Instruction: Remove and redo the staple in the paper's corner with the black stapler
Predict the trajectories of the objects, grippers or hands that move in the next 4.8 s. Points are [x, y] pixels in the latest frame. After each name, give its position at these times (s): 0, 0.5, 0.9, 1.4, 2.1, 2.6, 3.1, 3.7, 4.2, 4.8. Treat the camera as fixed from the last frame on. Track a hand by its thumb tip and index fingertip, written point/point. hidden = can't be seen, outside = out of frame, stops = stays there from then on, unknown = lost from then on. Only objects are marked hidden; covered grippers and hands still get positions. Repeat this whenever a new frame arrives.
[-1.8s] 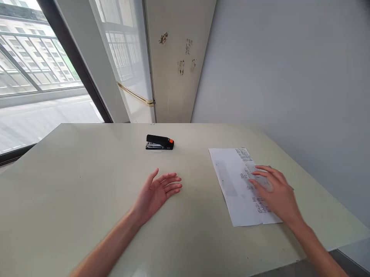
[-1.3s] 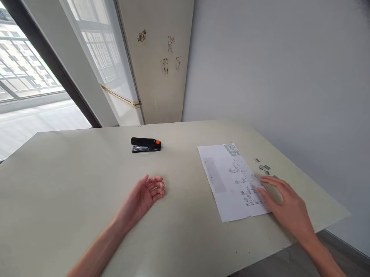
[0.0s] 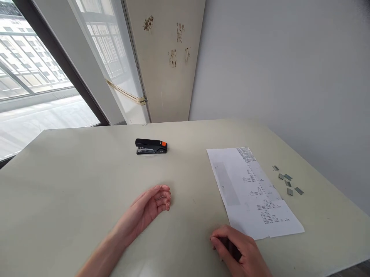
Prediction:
printed white paper sheets: [250, 191] [250, 191] [235, 195] [167, 226] [143, 222] stops
bunch of silver staple strips: [287, 182] [287, 182] [287, 182] [287, 182] [276, 172] [223, 162] [174, 152] stops
left hand: [162, 186]/[170, 191] [162, 186]/[169, 191] [164, 189]/[173, 196] [171, 218]/[177, 195] [141, 197]/[145, 181] [140, 195]/[147, 184] [139, 194]/[146, 186] [139, 194]/[146, 186] [134, 192]/[140, 186] [137, 192]/[134, 183]
right hand: [214, 239]/[213, 249] [242, 230]/[237, 231] [247, 232]/[242, 208] [226, 233]/[221, 212] [263, 171]/[272, 160] [202, 158]/[199, 156] [175, 138]/[171, 141] [175, 134]/[169, 138] [191, 141]/[186, 144] [205, 157]/[202, 157]

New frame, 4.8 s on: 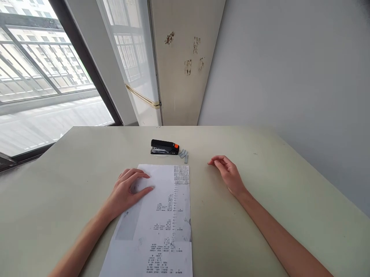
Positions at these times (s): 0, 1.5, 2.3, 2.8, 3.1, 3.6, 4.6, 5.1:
black stapler with orange button: [165, 147] [164, 146] [221, 181] [221, 184] [220, 184] [218, 185] [232, 182] [231, 182]
left hand: [152, 188]/[149, 179] [168, 149]/[166, 143] [220, 186]/[218, 180] [212, 191]/[209, 180] [205, 192]/[205, 185] [206, 191]/[204, 188] [205, 189]/[202, 180] [190, 158]/[184, 158]
right hand: [215, 160]/[212, 161] [219, 167]/[214, 170] [236, 155]/[230, 159] [229, 162]/[224, 164] [231, 164]/[224, 166] [231, 163]/[218, 166] [233, 180]/[227, 179] [230, 176]/[224, 176]

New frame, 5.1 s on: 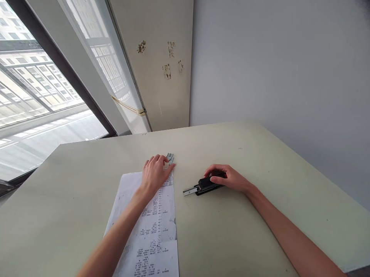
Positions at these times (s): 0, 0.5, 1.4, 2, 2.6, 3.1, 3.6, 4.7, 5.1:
printed white paper sheets: [145, 222] [145, 222] [145, 222] [145, 222] [145, 222] [145, 222] [145, 222] [147, 227] [163, 234]
left hand: [174, 164]/[168, 164] [181, 168]/[179, 170] [192, 193]/[192, 192] [192, 192]/[192, 192] [192, 193]/[191, 193] [187, 198]/[190, 192] [202, 193]/[199, 187] [156, 170]/[149, 175] [173, 173]/[166, 178]
right hand: [209, 178]/[206, 178] [208, 177]/[205, 177] [209, 177]/[206, 177] [209, 177]/[206, 177] [209, 177]/[206, 177] [209, 175]/[206, 177] [212, 164]/[207, 174] [208, 194]/[207, 185] [206, 194]/[206, 186]

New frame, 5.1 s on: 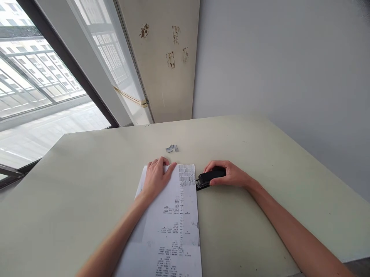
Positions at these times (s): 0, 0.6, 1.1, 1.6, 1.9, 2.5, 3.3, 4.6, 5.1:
black stapler with orange button: [211, 178] [213, 177] [208, 179] [204, 182] [204, 182] [204, 182] [202, 183] [207, 174] [205, 167]
printed white paper sheets: [165, 220] [182, 223] [186, 226] [191, 228] [191, 228] [191, 228] [191, 228] [164, 227] [165, 217]
left hand: [175, 163]/[168, 168] [183, 169]/[181, 164] [194, 211]/[201, 194] [197, 211]/[204, 194] [198, 211]/[203, 195] [197, 211]/[203, 195] [197, 211]/[203, 195] [174, 207]/[181, 192] [149, 170]/[142, 168]
right hand: [208, 183]/[208, 176] [209, 171]/[204, 167] [196, 163]/[193, 163] [193, 166]/[193, 166] [193, 166]/[193, 167] [193, 166]/[193, 168] [193, 169]/[192, 166] [203, 176]/[202, 167] [200, 169]/[201, 162]

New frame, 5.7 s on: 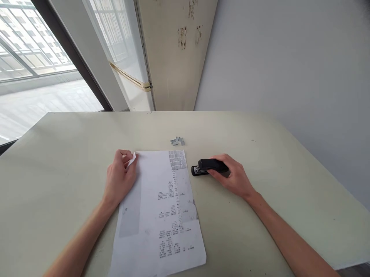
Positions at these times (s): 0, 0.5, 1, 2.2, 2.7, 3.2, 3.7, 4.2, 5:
black stapler with orange button: [210, 167] [209, 175] hidden [208, 175] [196, 177] [191, 178] [191, 179] [188, 184] [188, 196]
printed white paper sheets: [158, 209] [148, 209] [168, 233] [257, 181] [263, 184] stops
short silver staple strip: hidden hidden hidden hidden hidden hidden hidden [155, 188] [143, 179]
left hand: [139, 157]/[132, 161] [118, 149]/[115, 150] [145, 163]/[146, 161] [154, 164]/[158, 165] [160, 168]/[162, 171] [157, 165]/[159, 171] [130, 154]/[137, 162] [148, 161]/[160, 167] [150, 167]/[155, 164]
right hand: [210, 170]/[209, 161] [213, 175]/[209, 169] [208, 181]/[203, 184] [250, 151]/[255, 140] [207, 160]/[197, 159] [211, 159]/[202, 160] [207, 162]/[200, 161] [188, 188]/[190, 178] [188, 188]/[184, 181]

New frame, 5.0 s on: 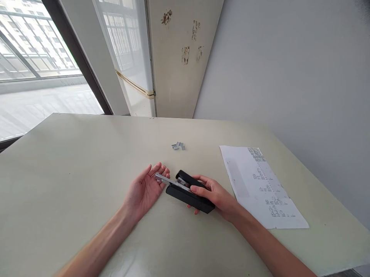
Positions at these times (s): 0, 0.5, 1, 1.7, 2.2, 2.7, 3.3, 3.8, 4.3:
black stapler with orange button: [190, 193] [190, 184] [195, 188] [195, 188] [195, 188] [187, 187] [177, 177] [148, 140] [148, 139]
short silver staple strip: [149, 175] [143, 168] [172, 194] [268, 164] [277, 171] [287, 178] stops
left hand: [153, 167]/[159, 164] [134, 158]/[140, 155] [157, 170]/[186, 172] [145, 165]/[155, 175] [154, 168]/[162, 164] [167, 179]/[171, 168] [169, 180]/[162, 162] [144, 146]/[131, 135] [142, 160]/[139, 159]
right hand: [190, 186]/[186, 181] [190, 188]/[189, 177] [188, 208]/[191, 188] [267, 168]/[267, 164] [264, 169]/[262, 162] [201, 178]/[194, 166] [202, 181]/[197, 170] [197, 186]/[194, 173] [193, 190]/[188, 183]

